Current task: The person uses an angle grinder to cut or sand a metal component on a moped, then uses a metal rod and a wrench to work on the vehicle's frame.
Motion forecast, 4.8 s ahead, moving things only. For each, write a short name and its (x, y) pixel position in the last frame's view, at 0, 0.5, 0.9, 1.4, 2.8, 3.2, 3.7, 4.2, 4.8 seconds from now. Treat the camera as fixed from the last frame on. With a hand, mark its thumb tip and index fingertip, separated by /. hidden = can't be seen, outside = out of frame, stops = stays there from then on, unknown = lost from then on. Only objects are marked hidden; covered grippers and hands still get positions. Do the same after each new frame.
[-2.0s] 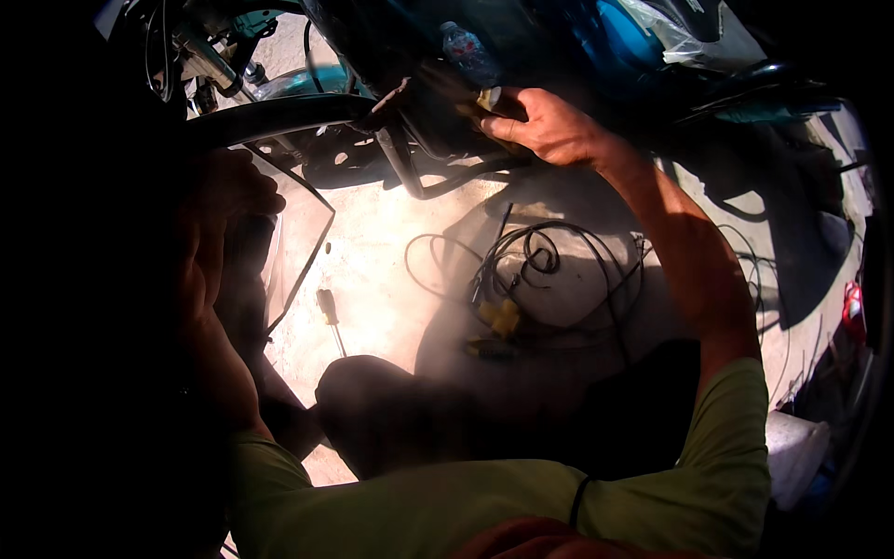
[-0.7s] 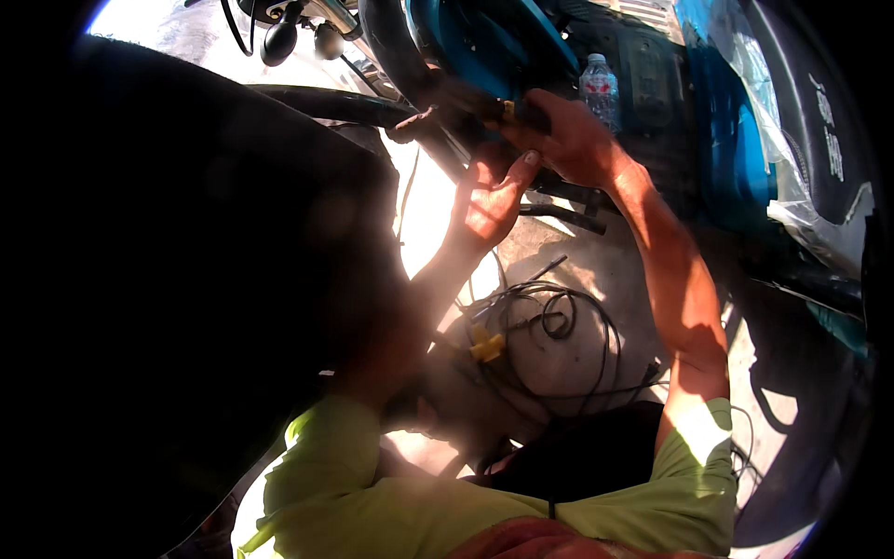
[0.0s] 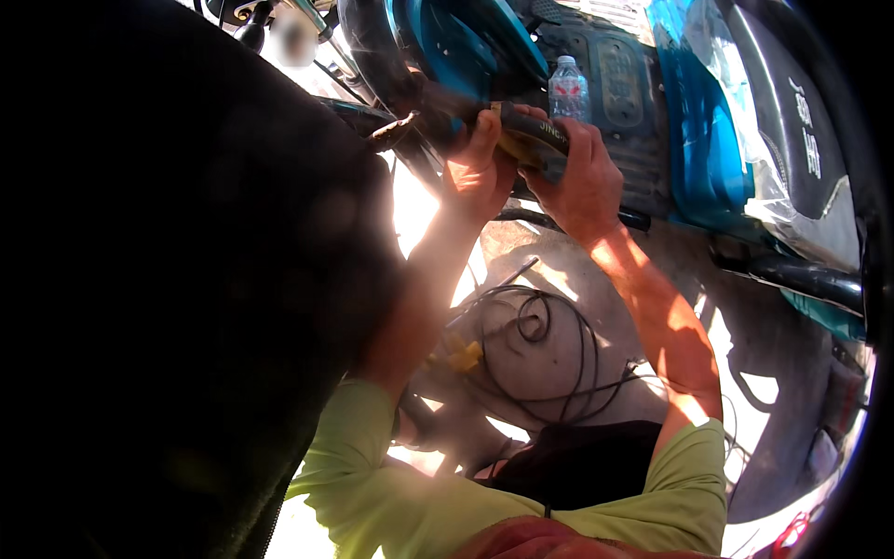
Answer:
yellow and black pliers: (510, 126) (505, 129) (513, 112) (520, 125) (503, 288) (489, 293) (471, 299) stops
left hand: (486, 112)/(523, 106) (490, 111)/(497, 112) (485, 100)/(522, 88) (485, 102)/(523, 97) (504, 291)/(499, 297) (455, 341)/(443, 334) (317, 145)/(342, 126) (228, 158)/(294, 93) (208, 150)/(296, 70)
right hand: (532, 161)/(562, 121) (501, 182)/(535, 149) (545, 133)/(564, 120) (545, 171)/(577, 109) (577, 350)/(585, 322) (608, 437)/(613, 431) (620, 358)/(619, 347) (435, 222)/(459, 207) (402, 200)/(425, 207)

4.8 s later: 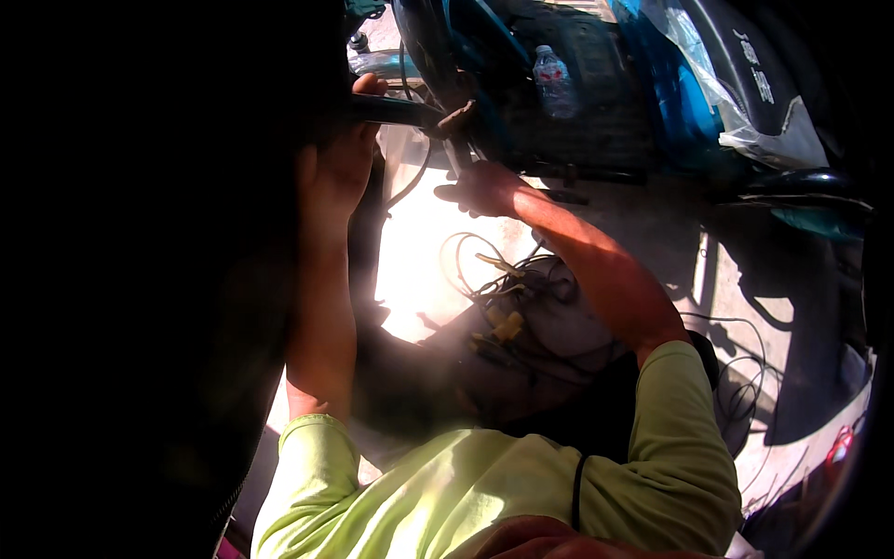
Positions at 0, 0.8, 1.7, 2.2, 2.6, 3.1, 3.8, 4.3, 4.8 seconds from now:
left hand: (291, 144)/(353, 78) (275, 76)/(315, 76) (282, 75)/(315, 80) (278, 81)/(312, 87) (281, 71)/(314, 78) (272, 76)/(311, 76) (256, 71)/(301, 65) (251, 86)/(301, 66) (224, 79)/(270, 73)
right hand: (444, 188)/(462, 194) (448, 121)/(443, 153) (456, 116)/(468, 129) (452, 123)/(462, 132) (450, 110)/(459, 124) (493, 82)/(501, 96) (471, 72)/(473, 77) (550, 99)/(557, 117) (605, 313)/(609, 314)

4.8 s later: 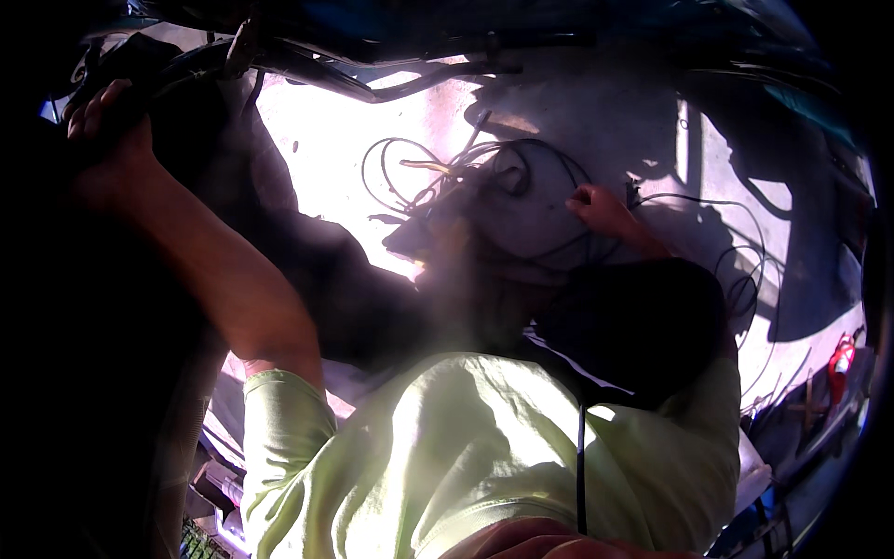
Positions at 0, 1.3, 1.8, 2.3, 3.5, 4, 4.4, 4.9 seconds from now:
metal T-handle socket wrench: (472, 140) (461, 163) (482, 179) (525, 114) (505, 79) (437, 58) (437, 64) (402, 95)
right hand: (564, 200)/(570, 199) (472, 160)/(465, 155) (498, 169)/(500, 165) (563, 140)/(565, 134) (611, 133)/(580, 106) (556, 128)/(525, 91) (544, 141)/(520, 103) (457, 179)/(443, 123)

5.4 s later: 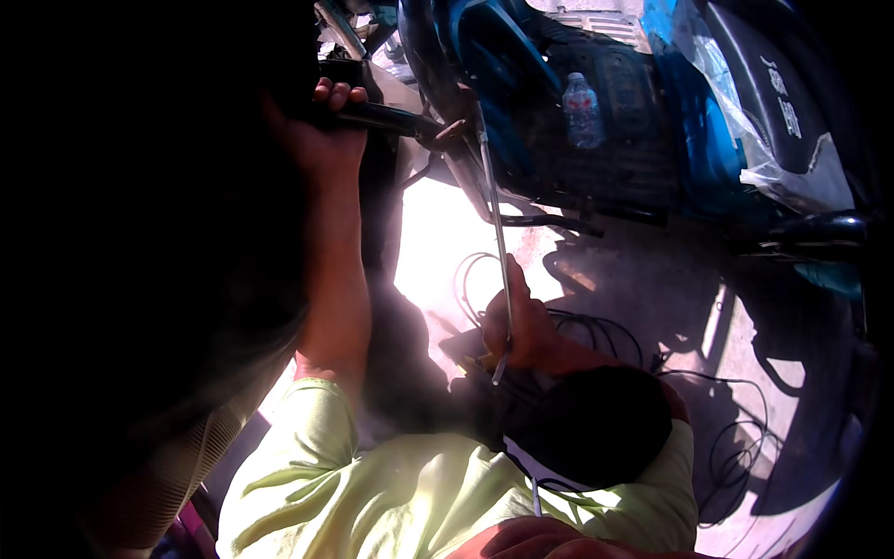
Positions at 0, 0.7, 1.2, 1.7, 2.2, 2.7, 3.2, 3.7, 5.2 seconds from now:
metal T-handle socket wrench: (499, 231) (590, 184) (521, 205) (533, 214) (574, 183) (579, 156) (591, 131) (600, 84) (583, 53)
right hand: (490, 329)/(515, 258) (660, 252)/(651, 197) (535, 293)/(533, 249) (549, 293)/(558, 249) (634, 256)/(622, 224) (670, 211)/(652, 193) (689, 162)/(670, 151) (712, 72)/(684, 65) (673, 18)/(652, 10)

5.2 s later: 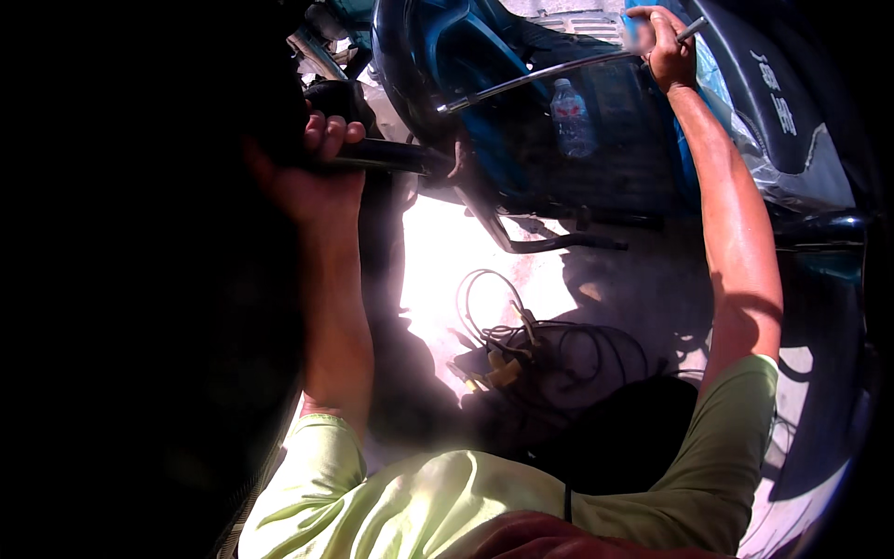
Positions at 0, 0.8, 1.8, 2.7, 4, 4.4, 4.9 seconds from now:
metal T-handle socket wrench: (566, 67) (657, 143) (612, 275) (596, 305) stops
black fabric canopy cover: (154, 273) (154, 273) (154, 273) (154, 273) (154, 273) (156, 279) (86, 232)
left hand: (235, 142)/(305, 108) (250, 137)/(294, 114) (239, 142)/(297, 109) (245, 139)/(304, 112) (243, 136)/(287, 111) (197, 187)/(234, 157) (101, 202)/(113, 185)
right hand: (655, 17)/(633, 10) (757, 55)/(738, 35) (627, 259)/(635, 272) (524, 190)/(531, 202) (436, 168)/(459, 203) (479, 245)/(495, 257) (477, 252)/(492, 257)

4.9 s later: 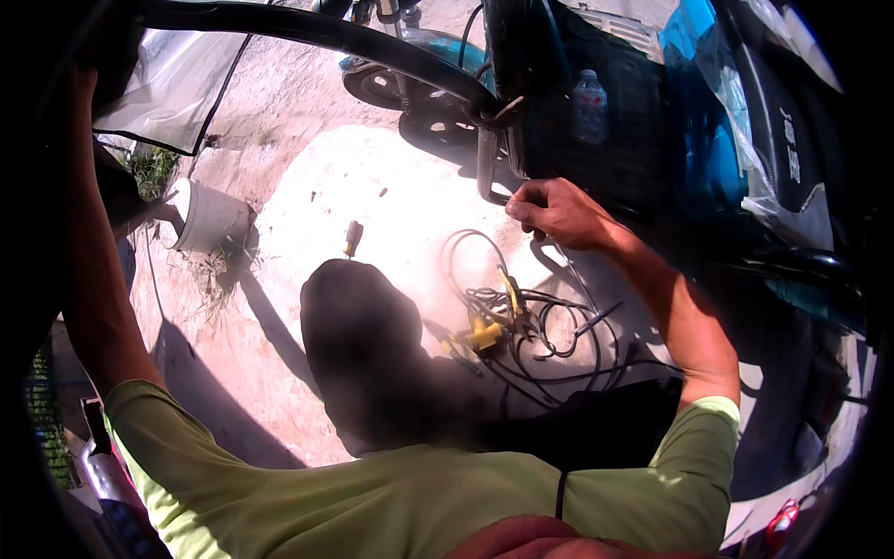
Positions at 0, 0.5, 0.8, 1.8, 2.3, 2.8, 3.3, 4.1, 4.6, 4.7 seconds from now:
yellow extension cord socket: (483, 335) (483, 335) (483, 335) (483, 335) (483, 335) (483, 335) (485, 337) (507, 344) (528, 309) (527, 309)
black power plug with cord: (634, 354) (634, 354) (634, 354) (634, 354) (634, 354) (634, 354) (631, 352) (583, 364) (563, 363) (563, 363)
black fabric canopy cover: (63, 126) (160, 127) (184, 118) hidden hidden (344, 140) stops
left hand: (87, 92)/(105, 75) (167, 52)/(178, 50) (210, 3)/(219, 5) (347, 16)/(347, 25) (282, 54)/(280, 68) (394, 141)/(397, 158) (473, 347)/(491, 333) (501, 347)/(517, 338) (534, 299)/(544, 307) (532, 287)/(541, 305)
right hand: (509, 207)/(517, 215) (564, 161)/(560, 160) (560, 194)/(560, 178) (573, 451)/(576, 452) (592, 536)/(590, 547) (586, 518)/(591, 536) (617, 361)/(632, 365) (577, 378)/(588, 368) (549, 367)/(558, 361) (548, 365)/(555, 360)

